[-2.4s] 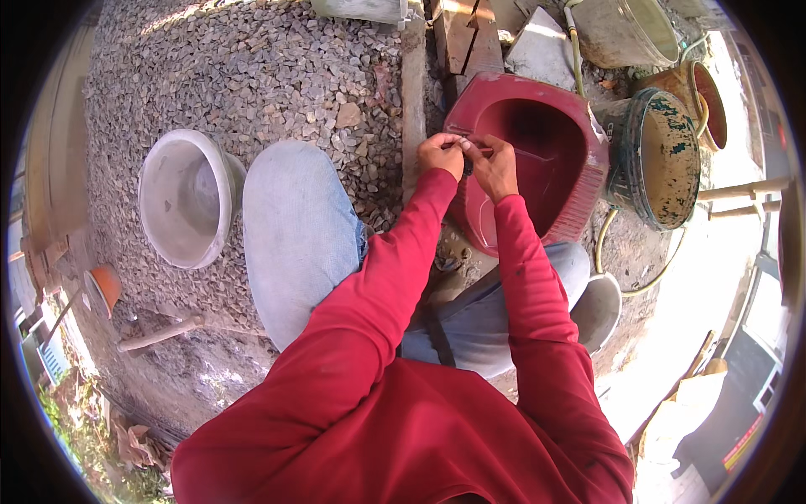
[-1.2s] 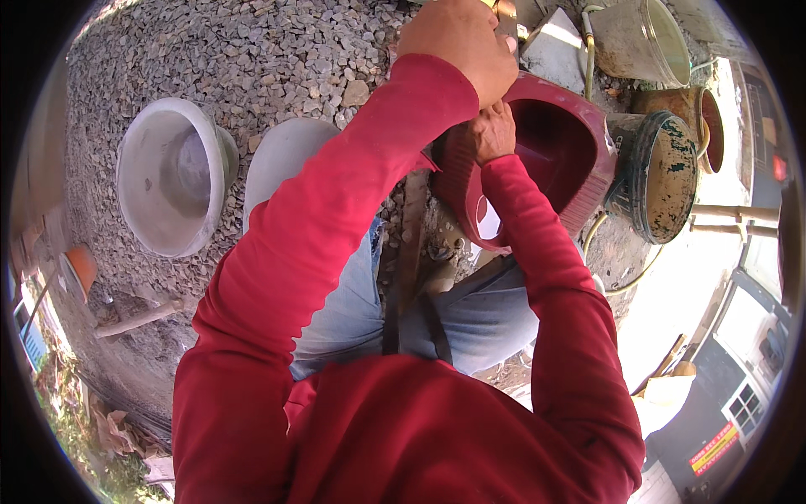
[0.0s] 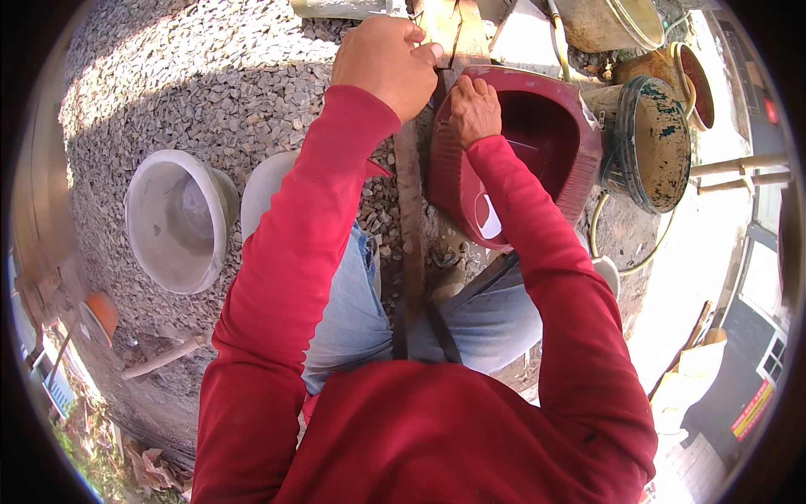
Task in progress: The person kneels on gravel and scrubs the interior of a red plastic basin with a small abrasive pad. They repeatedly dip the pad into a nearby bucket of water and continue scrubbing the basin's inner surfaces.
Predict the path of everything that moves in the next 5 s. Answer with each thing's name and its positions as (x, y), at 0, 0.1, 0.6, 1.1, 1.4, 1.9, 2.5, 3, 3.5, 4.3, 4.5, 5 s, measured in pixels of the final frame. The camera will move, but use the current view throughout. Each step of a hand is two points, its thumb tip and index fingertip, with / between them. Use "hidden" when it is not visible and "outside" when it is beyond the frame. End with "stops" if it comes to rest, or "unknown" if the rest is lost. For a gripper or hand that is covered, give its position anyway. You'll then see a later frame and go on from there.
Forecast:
small blue-gray abrasive pad: hidden hidden hidden (481, 132) (480, 132) (478, 131) (480, 132) (476, 132) (490, 108) hidden hidden hidden
left hand: (432, 49)/(417, 39) (430, 51)/(414, 41) (431, 52)/(413, 44) (435, 54)/(419, 49) (435, 58)/(418, 57) (437, 61)/(418, 54) (438, 59)/(419, 51) (442, 67)/(421, 59) (442, 65)/(419, 58) (446, 68)/(423, 60) (444, 69)/(423, 62) (449, 63)/(426, 61)
right hand: (456, 103)/(458, 102) (445, 117)/(447, 116) (453, 101)/(456, 97) (441, 122)/(443, 119) unknown

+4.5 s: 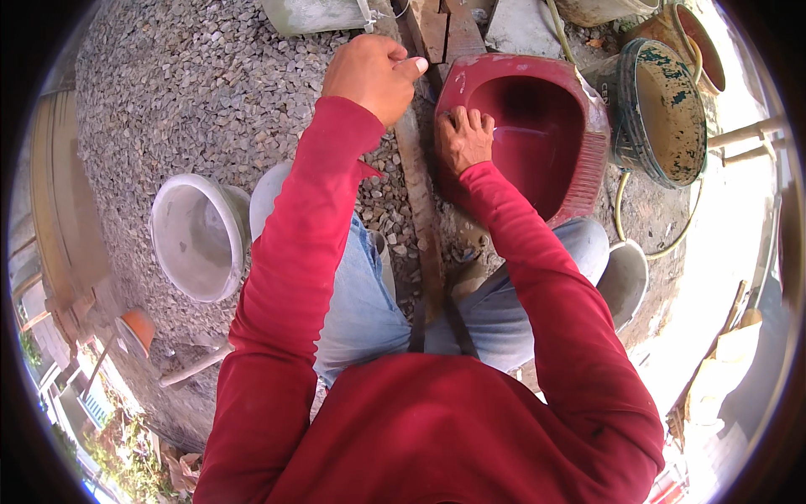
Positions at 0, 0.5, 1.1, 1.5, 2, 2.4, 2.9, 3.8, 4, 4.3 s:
right hand: (446, 128)/(445, 120) (452, 112)/(450, 102) (453, 115)/(453, 106) (450, 120)/(450, 116) (447, 128)/(448, 126) (459, 108)/(460, 109) (450, 112)/(450, 109) (441, 119)/(442, 117) stops

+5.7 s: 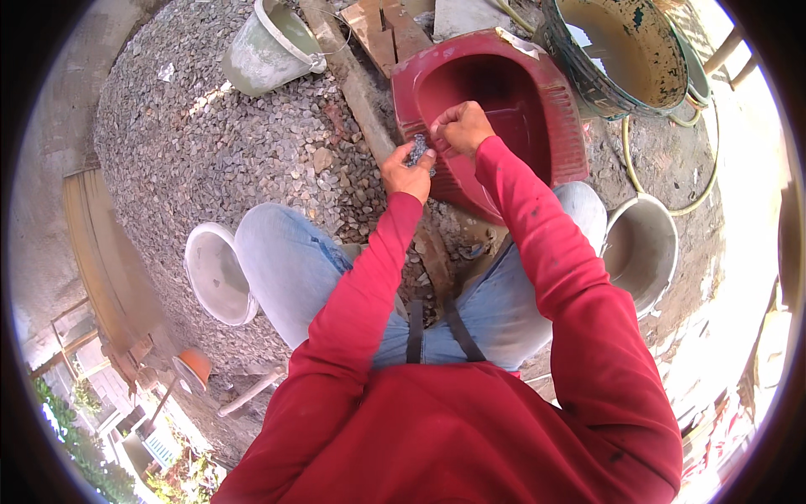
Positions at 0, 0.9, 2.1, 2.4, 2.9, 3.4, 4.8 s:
small blue-gray abrasive pad: (418, 150) (400, 116) (396, 113) (392, 114) (392, 114) (416, 134) (414, 121)
left hand: (430, 150)/(418, 145) (406, 116)/(397, 112) (403, 111)/(391, 107) (405, 107)/(394, 112) (401, 103)/(390, 113) (407, 111)/(398, 121) (408, 103)/(400, 111)
right hand: (434, 129)/(434, 132) (602, 58)/(609, 61) stops

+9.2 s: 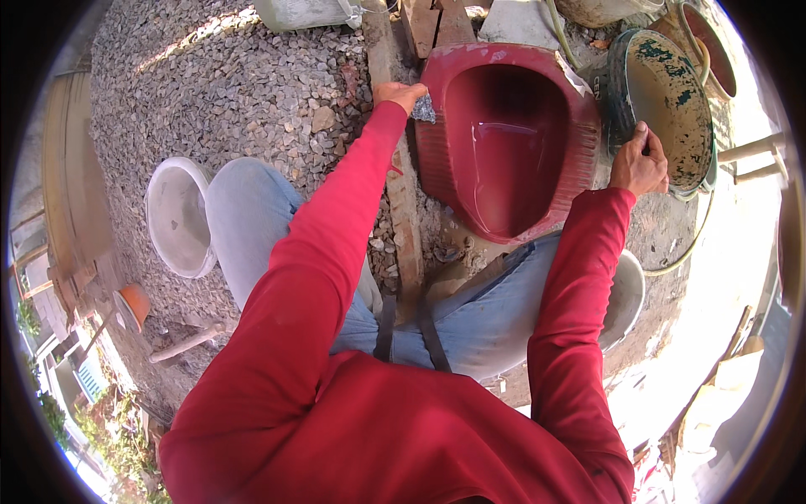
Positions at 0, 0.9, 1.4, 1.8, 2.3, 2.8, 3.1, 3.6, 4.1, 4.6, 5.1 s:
small blue-gray abrasive pad: (423, 110) (425, 104) (426, 115) (429, 111) (432, 108) (435, 104) (439, 100) (430, 106) (431, 107) (434, 104) (437, 97)
right hand: (641, 121)/(643, 127) (642, 116)/(645, 122) (629, 104)/(633, 100) (591, 33)/(573, 37) (651, 87)/(657, 97) (636, 92)/(642, 124) (638, 94)/(644, 123) (633, 89)/(641, 120) (636, 94)/(643, 121) (632, 94)/(638, 116) (633, 95)/(641, 114)

